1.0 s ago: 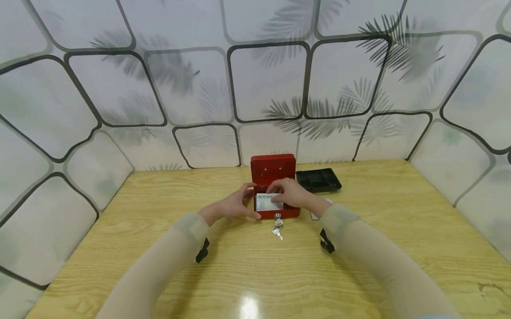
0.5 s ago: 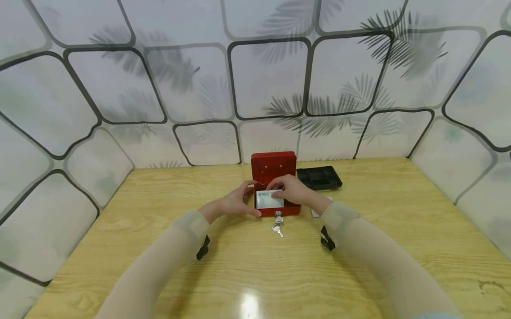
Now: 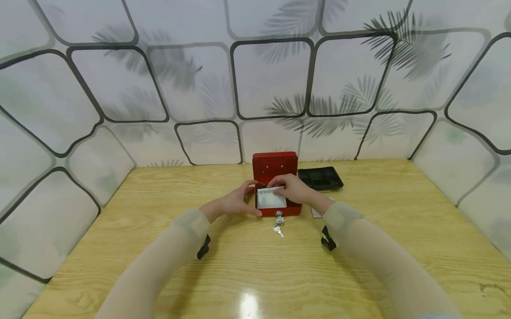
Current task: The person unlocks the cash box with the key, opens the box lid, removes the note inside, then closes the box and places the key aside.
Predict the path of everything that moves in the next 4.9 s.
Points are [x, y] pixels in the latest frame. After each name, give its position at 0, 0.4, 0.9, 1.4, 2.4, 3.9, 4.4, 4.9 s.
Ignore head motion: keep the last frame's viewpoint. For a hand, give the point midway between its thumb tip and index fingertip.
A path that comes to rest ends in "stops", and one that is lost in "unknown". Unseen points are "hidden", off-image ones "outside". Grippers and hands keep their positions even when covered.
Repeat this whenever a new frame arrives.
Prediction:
pale green folded banknote: [271, 198] [271, 196] [275, 191] [294, 191] [355, 199] [356, 205] stops
right hand: [270, 189] [270, 187] [275, 180] [293, 179] [352, 186] [347, 190] [312, 186] [280, 190]

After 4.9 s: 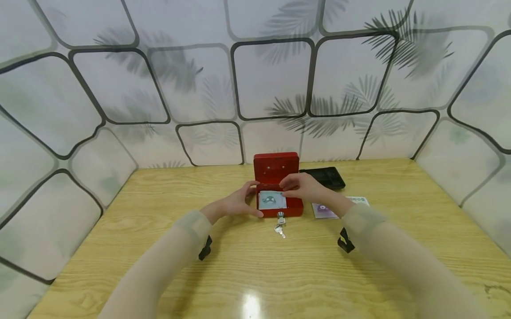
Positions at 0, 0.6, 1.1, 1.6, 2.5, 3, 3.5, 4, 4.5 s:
blue-teal folded banknote: [272, 199] [272, 200] [272, 200] [272, 201] [273, 200] [274, 200] [275, 199] [276, 196] [283, 192]
right hand: [281, 190] [274, 192] [271, 197] [271, 197] [270, 196] [270, 196] [270, 195] [271, 189] [277, 183]

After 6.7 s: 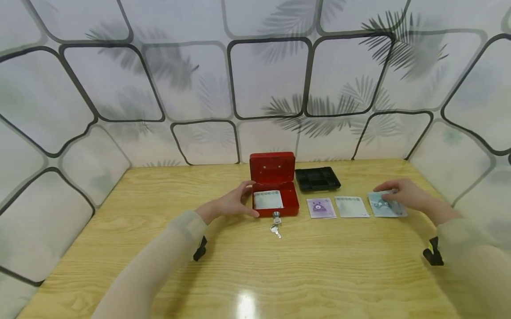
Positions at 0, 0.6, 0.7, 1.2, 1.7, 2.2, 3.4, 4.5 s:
right hand: [376, 194] [368, 187] [360, 181] [297, 184] [269, 192] [268, 195] stops

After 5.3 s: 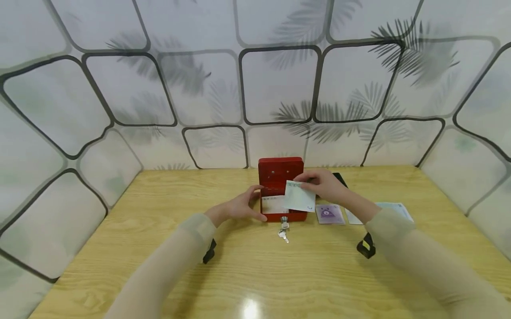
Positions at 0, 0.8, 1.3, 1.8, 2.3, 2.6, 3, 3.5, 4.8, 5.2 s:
pale green folded banknote: [300, 197] [334, 243] stops
right hand: [298, 184] [326, 231] [326, 235] [314, 213] [287, 198] [275, 196] [273, 197] stops

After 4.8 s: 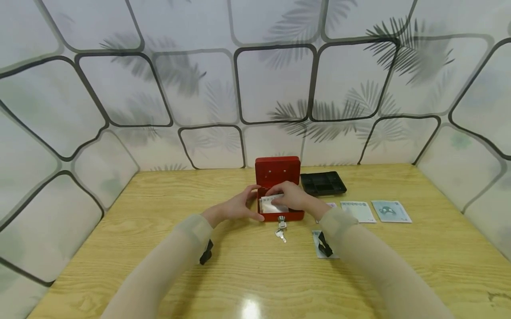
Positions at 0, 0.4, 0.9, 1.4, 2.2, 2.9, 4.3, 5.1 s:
tan folded banknote: [274, 204] [275, 203] [276, 201] [285, 193] [329, 203] [371, 232] [374, 234] [374, 234]
right hand: [268, 199] [268, 198] [270, 192] [279, 182] [322, 191] [362, 216] [326, 207] [273, 196]

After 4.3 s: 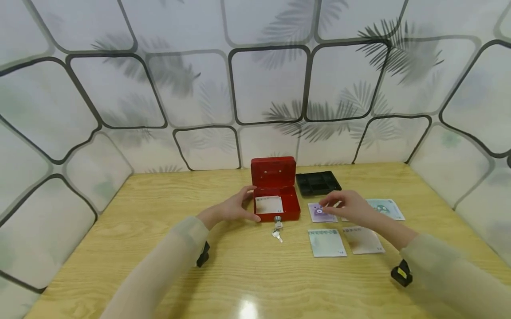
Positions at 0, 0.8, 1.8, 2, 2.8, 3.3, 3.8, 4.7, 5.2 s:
tan folded banknote: [269, 205] [269, 205] [269, 206] [269, 206] [270, 206] [271, 206] [270, 206] [275, 196] [302, 193]
right hand: [321, 207] [269, 197] [267, 202] [267, 202] [268, 203] [266, 201] [266, 200] [273, 185] [299, 181]

